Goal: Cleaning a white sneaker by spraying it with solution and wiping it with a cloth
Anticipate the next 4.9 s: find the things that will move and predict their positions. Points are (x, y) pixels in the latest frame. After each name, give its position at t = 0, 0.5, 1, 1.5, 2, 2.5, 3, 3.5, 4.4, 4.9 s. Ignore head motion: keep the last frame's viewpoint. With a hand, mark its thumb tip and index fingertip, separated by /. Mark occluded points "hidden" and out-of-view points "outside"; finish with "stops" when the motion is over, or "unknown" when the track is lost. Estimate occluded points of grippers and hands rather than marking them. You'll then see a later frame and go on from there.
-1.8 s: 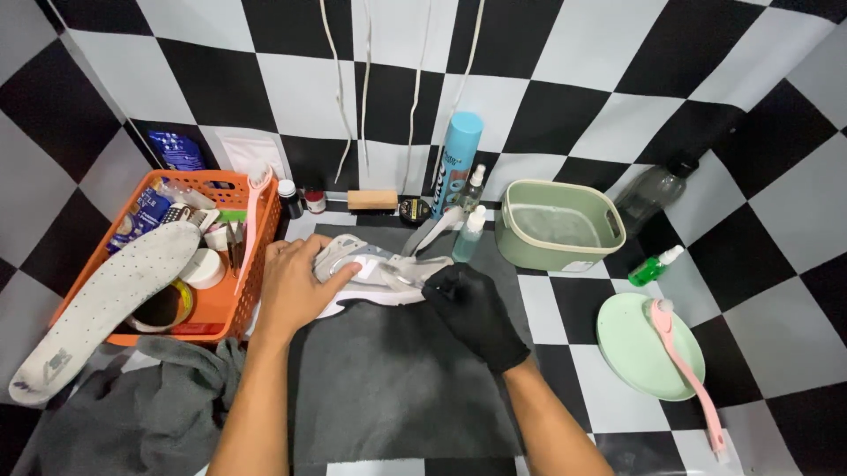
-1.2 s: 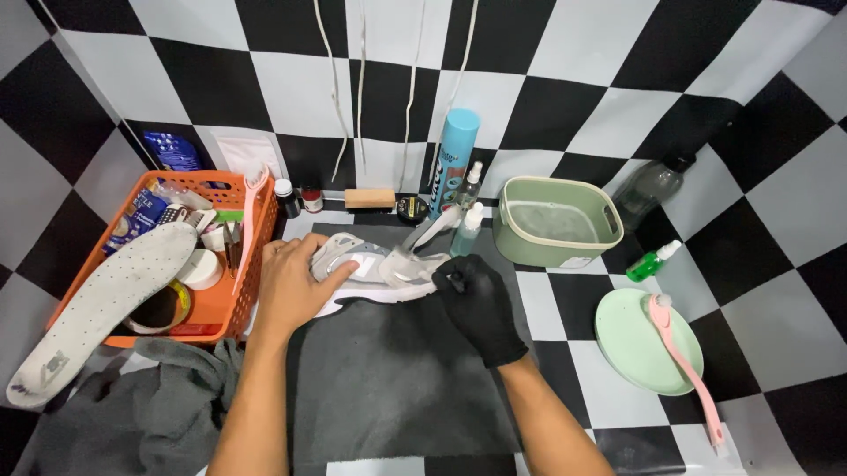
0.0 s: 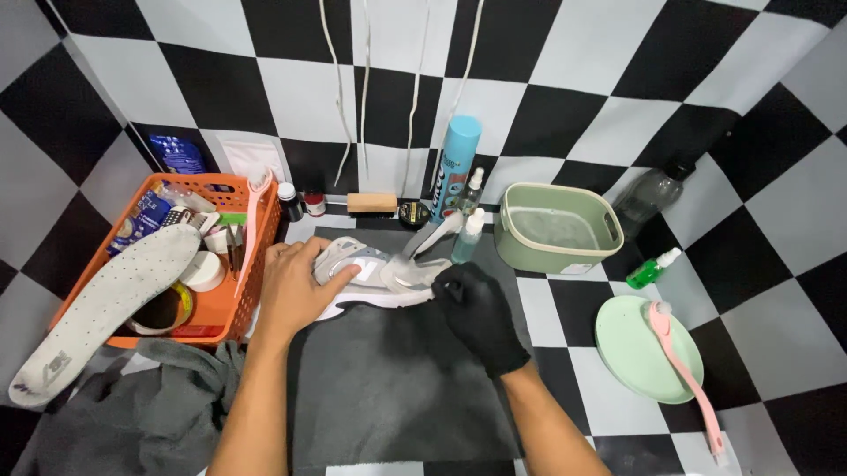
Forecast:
white and grey sneaker: (376, 276) (375, 275) (374, 276) (376, 276) (376, 276) (375, 272) (359, 289) (358, 286) (412, 277) (413, 281)
clear grey toothbrush: (416, 280) (424, 275) (420, 279) (411, 282) (413, 281) (437, 251) (448, 245) (471, 234) (462, 235) (462, 234)
grey cloth: (147, 414) (147, 414) (147, 414) (147, 414) (147, 414) (147, 414) (147, 414) (161, 412) (313, 318) (312, 314)
left hand: (357, 269)/(332, 256) (356, 269)/(332, 256) (357, 269)/(331, 256) (358, 269)/(333, 257) (357, 268)/(332, 256) (356, 268)/(331, 255) (273, 357)/(250, 332) (180, 425)/(163, 416) (401, 282)/(398, 251) (398, 293)/(396, 274)
right hand: (434, 286)/(437, 281) (445, 277)/(446, 276) (441, 280)/(443, 280) (432, 285)/(434, 278) (432, 279)/(436, 273) (422, 268)/(434, 252) (436, 265)/(440, 255) (446, 265)/(442, 241) (437, 258)/(439, 241) (435, 259)/(439, 241)

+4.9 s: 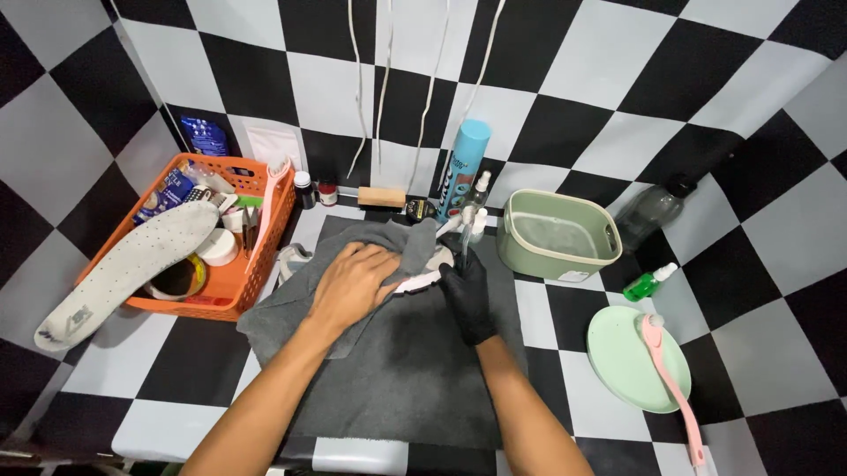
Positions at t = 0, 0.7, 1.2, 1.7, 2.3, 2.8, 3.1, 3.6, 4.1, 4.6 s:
white and grey sneaker: (416, 275) (424, 269) (426, 270) (423, 275) (420, 273) (422, 272) (421, 277) (420, 272) (413, 274) (361, 272)
grey cloth: (318, 295) (319, 288) (320, 286) (321, 287) (322, 287) (323, 287) (323, 287) (323, 285) (328, 288) (225, 342)
left hand: (401, 284)/(400, 266) (408, 287)/(399, 256) (411, 290)/(404, 248) (399, 289)/(394, 272) (400, 275)/(397, 261) (408, 275)/(397, 258) (397, 287)/(397, 274) (407, 274)/(391, 261) (397, 281)/(382, 278) (209, 326)/(182, 328)

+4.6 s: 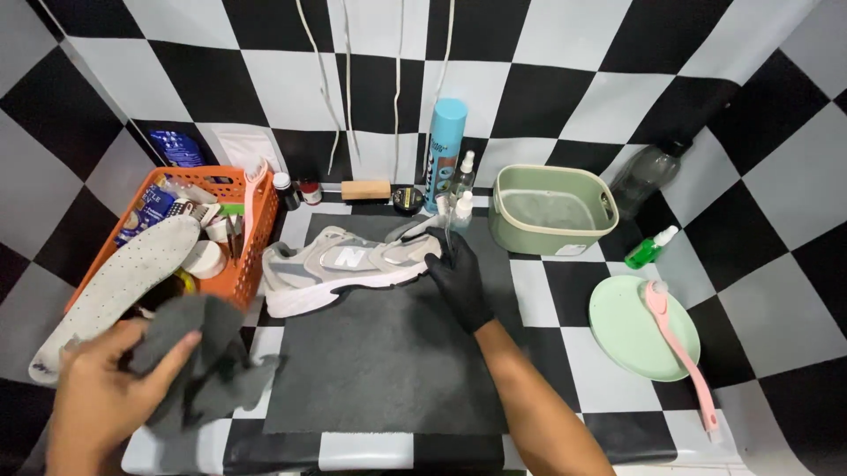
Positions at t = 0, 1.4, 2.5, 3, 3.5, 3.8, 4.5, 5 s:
white and grey sneaker: (348, 268) (355, 271) (391, 258) (381, 261) (375, 263) (373, 264) (367, 267) (366, 266)
clear grey toothbrush: (446, 222) (454, 219) (431, 225) (425, 227) (406, 232) (403, 231) (486, 207) (532, 193)
grey cloth: (201, 360) (148, 389) stops
left hand: (191, 342)/(165, 347) (380, 253)/(361, 251) (375, 246)/(376, 219) (355, 268)/(356, 222) (362, 259)/(352, 220) (361, 257)/(349, 217) (357, 258)/(347, 218) (345, 260)/(339, 220)
right hand: (429, 256)/(429, 228) (431, 251)/(437, 225) (416, 265)/(419, 245) (421, 246)/(417, 228) (410, 262)/(407, 245) (410, 262)/(413, 236) (548, 207)/(550, 204) (547, 197)/(551, 199)

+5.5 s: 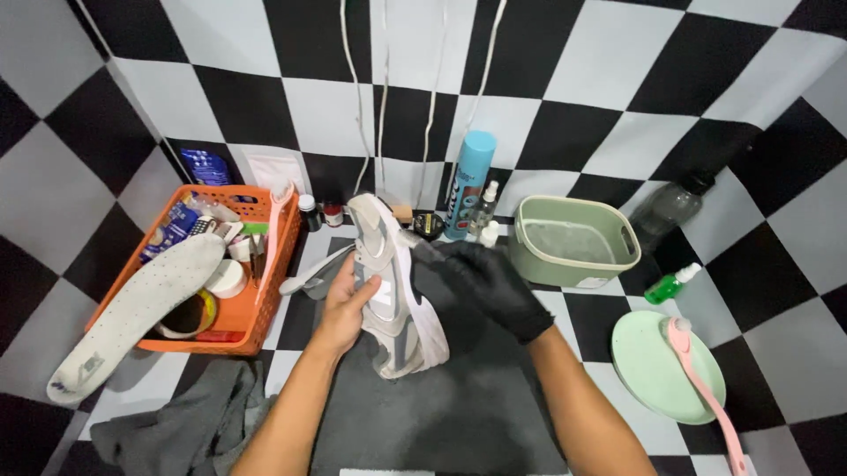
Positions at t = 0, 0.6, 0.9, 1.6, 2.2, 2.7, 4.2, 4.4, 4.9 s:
clear grey toothbrush: (426, 247) (406, 258) (406, 264) hidden hidden (410, 249) (473, 336) stops
small pale blue spray bottle with white top: (487, 238) (487, 238) (487, 238) (487, 238) (487, 238) (487, 238) (456, 262) (442, 272) (446, 267)
left hand: (376, 275)/(371, 242) (381, 278)/(369, 240) (380, 282)/(368, 243) (382, 283)/(370, 242) (382, 285)/(374, 244) (381, 285)/(375, 244) (386, 298)/(378, 242) (391, 310)/(388, 245) (388, 312)/(387, 244)
right hand: (445, 258)/(431, 248) (421, 264)/(421, 261) (422, 271)/(420, 265) (431, 258)/(429, 255) (430, 265)/(430, 257) (433, 258)/(426, 259) (448, 284)/(446, 221) (425, 279)/(420, 229) (430, 269)/(430, 231)

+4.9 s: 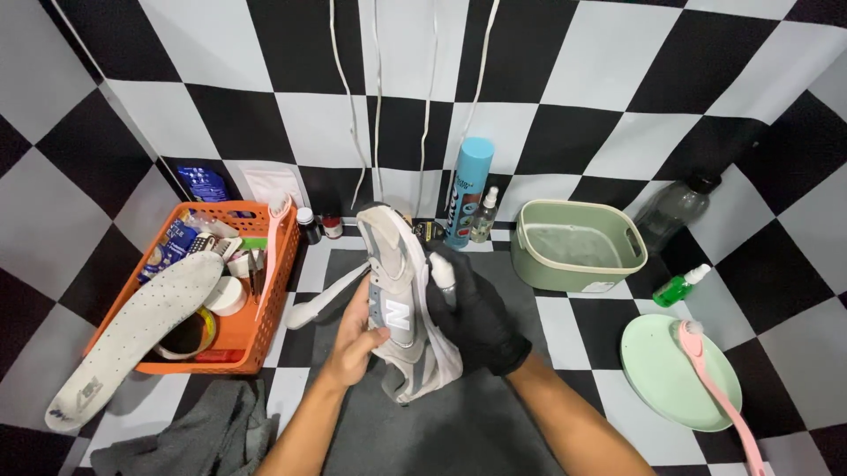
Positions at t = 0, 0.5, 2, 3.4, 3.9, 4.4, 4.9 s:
clear grey toothbrush: (476, 349) (476, 349) (445, 296) (418, 276) (416, 272) (414, 268) (412, 264)
small pale blue spray bottle with white top: (445, 280) (481, 262) (487, 253) stops
left hand: (386, 328)/(384, 258) (370, 309)/(366, 257) (370, 312)/(369, 257) (372, 308)/(370, 258) stops
right hand: (429, 282)/(427, 243) (460, 249)/(477, 220) (469, 301)/(461, 287) (433, 282)/(428, 270) (425, 287)/(420, 281) (426, 271)/(423, 264) (431, 279)/(425, 261)

